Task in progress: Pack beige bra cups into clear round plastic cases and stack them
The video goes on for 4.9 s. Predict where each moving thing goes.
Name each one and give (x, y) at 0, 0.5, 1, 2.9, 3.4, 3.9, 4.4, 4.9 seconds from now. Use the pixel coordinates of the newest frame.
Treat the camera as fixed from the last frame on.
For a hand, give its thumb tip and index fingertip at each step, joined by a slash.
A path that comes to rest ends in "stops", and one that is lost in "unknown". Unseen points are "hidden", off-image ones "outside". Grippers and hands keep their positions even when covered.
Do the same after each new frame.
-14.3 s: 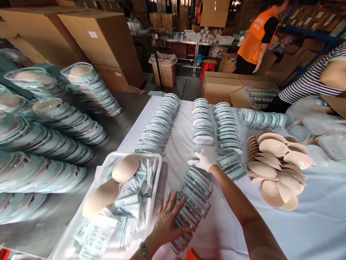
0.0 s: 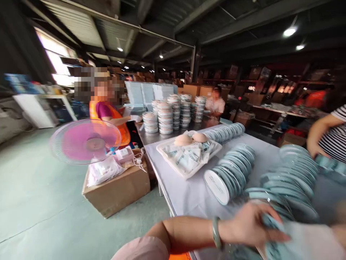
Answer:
beige bra cup pair: hidden outside outside hidden (272, 250) outside outside hidden
left hand: (295, 247)/(274, 222) outside/(254, 206) outside/(244, 245) (196, 157)/(195, 159) (265, 225)/(256, 216) outside outside outside

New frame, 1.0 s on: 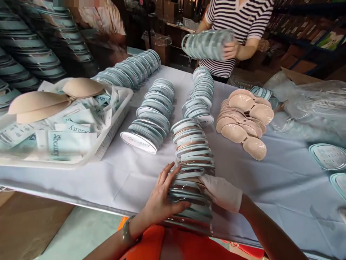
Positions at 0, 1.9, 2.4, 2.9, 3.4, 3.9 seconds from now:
beige bra cup pair: (251, 105) hidden (187, 182) (223, 217) (197, 216) hidden
left hand: (186, 201)/(181, 168) (70, 124)/(81, 127) (186, 154)/(180, 149) (180, 218)/(179, 184) (181, 218)/(179, 188) (185, 219)/(188, 188)

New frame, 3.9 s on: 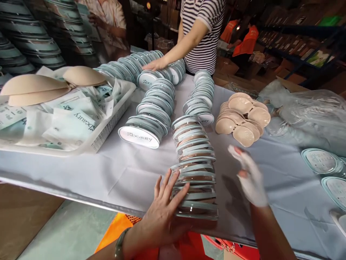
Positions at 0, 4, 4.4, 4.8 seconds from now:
left hand: (184, 216)/(189, 183) (202, 140)/(203, 131) (200, 154)/(199, 137) (202, 158)/(204, 140)
right hand: (242, 169)/(234, 151) (210, 142)/(208, 130) (215, 146)/(213, 135) (195, 141)/(192, 127)

